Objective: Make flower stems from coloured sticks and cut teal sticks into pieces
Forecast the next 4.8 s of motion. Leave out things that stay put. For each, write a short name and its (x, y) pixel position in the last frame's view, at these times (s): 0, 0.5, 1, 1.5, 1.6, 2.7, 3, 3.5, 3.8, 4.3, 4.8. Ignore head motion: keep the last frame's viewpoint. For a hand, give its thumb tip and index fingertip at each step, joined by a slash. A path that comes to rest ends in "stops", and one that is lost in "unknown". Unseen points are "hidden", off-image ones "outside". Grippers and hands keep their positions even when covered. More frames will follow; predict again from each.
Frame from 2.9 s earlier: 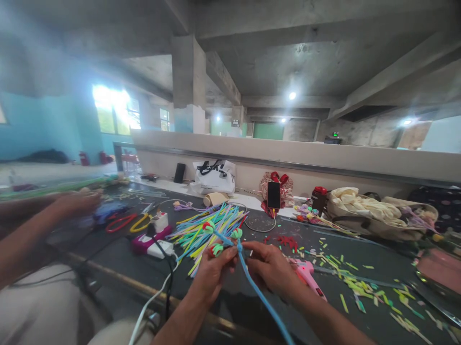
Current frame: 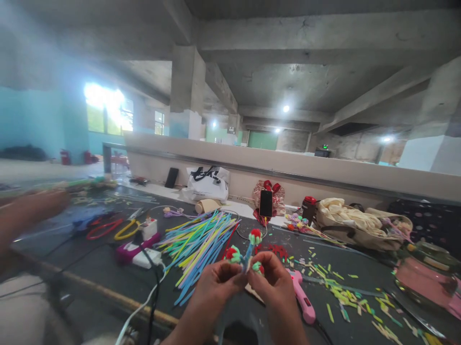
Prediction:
blue pipe-cleaner flower sprig with red and green buds: (246, 263) (263, 268) (263, 273) (255, 263) (252, 260) (264, 266) (257, 269) (250, 278) (246, 272) (251, 273) (246, 273)
left hand: (251, 277)/(245, 282) (261, 289)/(253, 291) (260, 286)/(253, 290) (259, 275)/(251, 279) (257, 268)/(249, 274) (252, 260)/(252, 257) (253, 272)/(253, 270) (245, 271)/(245, 264) (253, 280)/(249, 274) (254, 280)/(250, 276) (248, 279)/(246, 279)
right hand: (249, 273)/(254, 268) (260, 275)/(257, 262) (262, 261)/(262, 259) (263, 262)/(259, 256) (264, 268)/(261, 264) unknown

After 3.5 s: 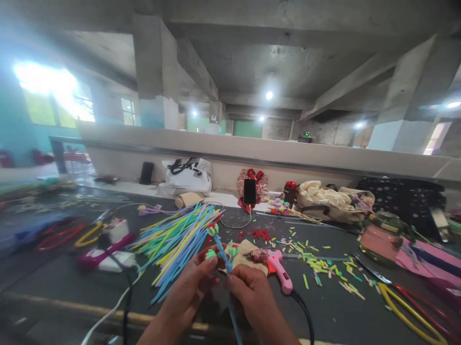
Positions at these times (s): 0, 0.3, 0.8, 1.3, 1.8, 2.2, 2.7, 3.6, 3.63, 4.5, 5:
blue pipe-cleaner flower sprig with red and green buds: (228, 265) (224, 261) (229, 261) (224, 261) (224, 264) (214, 272) (213, 276) (214, 274) (215, 274) (219, 267) (220, 267)
left hand: (222, 260)/(222, 253) (230, 267)/(227, 262) (231, 267)/(228, 264) (225, 267)/(224, 267) (221, 261)/(222, 257) (214, 264)/(216, 264) (210, 265)/(208, 267) (214, 258)/(213, 261) (214, 258)/(214, 260) (216, 256)/(212, 263) (216, 258)/(216, 257)
right hand: (229, 277)/(233, 296) (227, 281)/(229, 299) (230, 277)/(234, 295) (224, 280)/(228, 294) (222, 281)/(225, 296) (214, 296)/(216, 313) (215, 297)/(219, 313) (214, 293)/(218, 310) (214, 293)/(219, 309) (217, 289)/(220, 306) (219, 286)/(222, 301)

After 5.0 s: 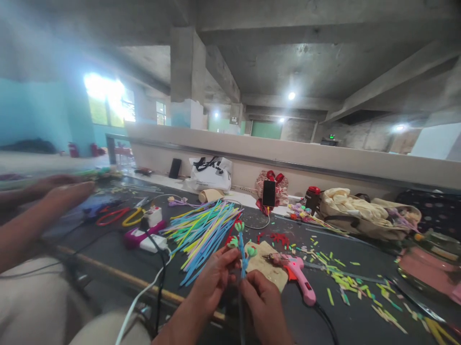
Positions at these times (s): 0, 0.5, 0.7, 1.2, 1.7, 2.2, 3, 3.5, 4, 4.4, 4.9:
blue pipe-cleaner flower sprig with red and green buds: (243, 263) (246, 261) (241, 259) (237, 257) (237, 260) (246, 265) (278, 302) (289, 304) (262, 282) (255, 287) (254, 275)
left hand: (241, 254)/(239, 253) (251, 270)/(245, 272) (244, 265)/(237, 263) (240, 260)/(234, 264) (241, 262)/(237, 269) (249, 272)/(242, 280) (249, 264)/(253, 279) (269, 294)/(270, 294) (263, 286)/(259, 291) (258, 287)/(255, 288) (255, 276)/(248, 282)
right hand: (242, 282)/(244, 296) (244, 280)/(245, 294) (246, 282)/(244, 288) (252, 284)/(248, 295) (253, 286)/(251, 302) (245, 282)/(243, 284) (289, 320)/(290, 328) (297, 324)/(296, 330) (263, 302)/(266, 314) (269, 303)/(264, 310) (267, 286)/(267, 296)

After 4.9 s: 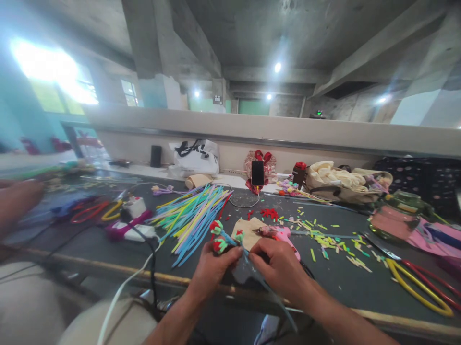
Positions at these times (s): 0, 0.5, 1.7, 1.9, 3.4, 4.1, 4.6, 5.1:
blue pipe-cleaner flower sprig with red and green buds: (242, 248) (220, 225) (231, 241) (233, 241) (230, 244) (232, 237) (226, 240) (229, 237)
left hand: (242, 249)/(236, 255) (222, 228)/(217, 227) (234, 240)/(241, 236) (235, 241)/(241, 236) (233, 250)/(234, 246) (229, 242)/(233, 234) (228, 244)/(230, 237) (227, 238)/(228, 239)
right hand: (254, 256)/(254, 264) (229, 254)/(222, 240) (234, 250)/(235, 260) (235, 248)/(241, 259) (233, 254)/(237, 262) (234, 243)/(239, 255) (229, 246)/(237, 259) (229, 244)/(232, 256)

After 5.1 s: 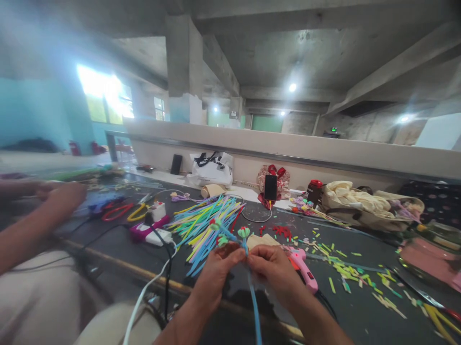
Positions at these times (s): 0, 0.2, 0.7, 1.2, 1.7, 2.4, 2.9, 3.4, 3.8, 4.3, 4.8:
blue pipe-cleaner flower sprig with red and green buds: (246, 251) (246, 252) (244, 252) (243, 250) (247, 252) (243, 257) (245, 252) (241, 258) (238, 245) (247, 258) (244, 259)
left hand: (245, 252)/(245, 253) (246, 257)/(250, 257) (247, 259)/(249, 260) (247, 253)/(248, 256) (244, 254)/(246, 248) (242, 257)/(244, 256) (245, 252)/(249, 249) (242, 264)/(243, 261) (243, 252)/(239, 257) (246, 261)/(251, 255) (244, 259)/(243, 257)
right hand: (246, 259)/(248, 272) (250, 261)/(250, 271) (251, 264)/(251, 276) (247, 265)/(248, 270) (249, 265)/(253, 270) (244, 267)/(247, 273) (246, 260)/(251, 269) (246, 272)/(247, 278) (247, 259)/(246, 265) (251, 268)/(255, 278) (249, 273)/(248, 274)

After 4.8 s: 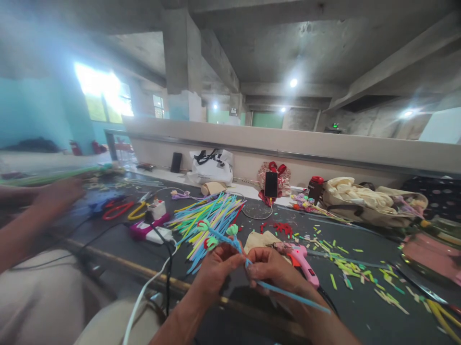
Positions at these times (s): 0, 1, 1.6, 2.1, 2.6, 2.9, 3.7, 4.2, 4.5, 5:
blue pipe-cleaner flower sprig with red and green buds: (244, 257) (243, 258) (239, 245) (242, 255) (242, 260) (243, 260) (237, 246) (242, 256) (242, 257) (245, 254)
left hand: (245, 257)/(243, 255) (245, 262)/(247, 263) (246, 248)/(244, 254) (241, 250)/(242, 252) (244, 260)/(244, 266) (245, 259)/(245, 264) (244, 246)/(242, 256) (246, 261)/(247, 259) (245, 260)/(245, 263) (244, 252)/(243, 255)
right hand: (249, 271)/(248, 271) (249, 274)/(250, 279) (250, 253)/(250, 261) (254, 247)/(245, 268) (247, 274)/(246, 276) (251, 269)/(252, 272) (254, 259)/(249, 263) (247, 266)/(248, 273) (245, 268)/(249, 273) (253, 247)/(245, 269)

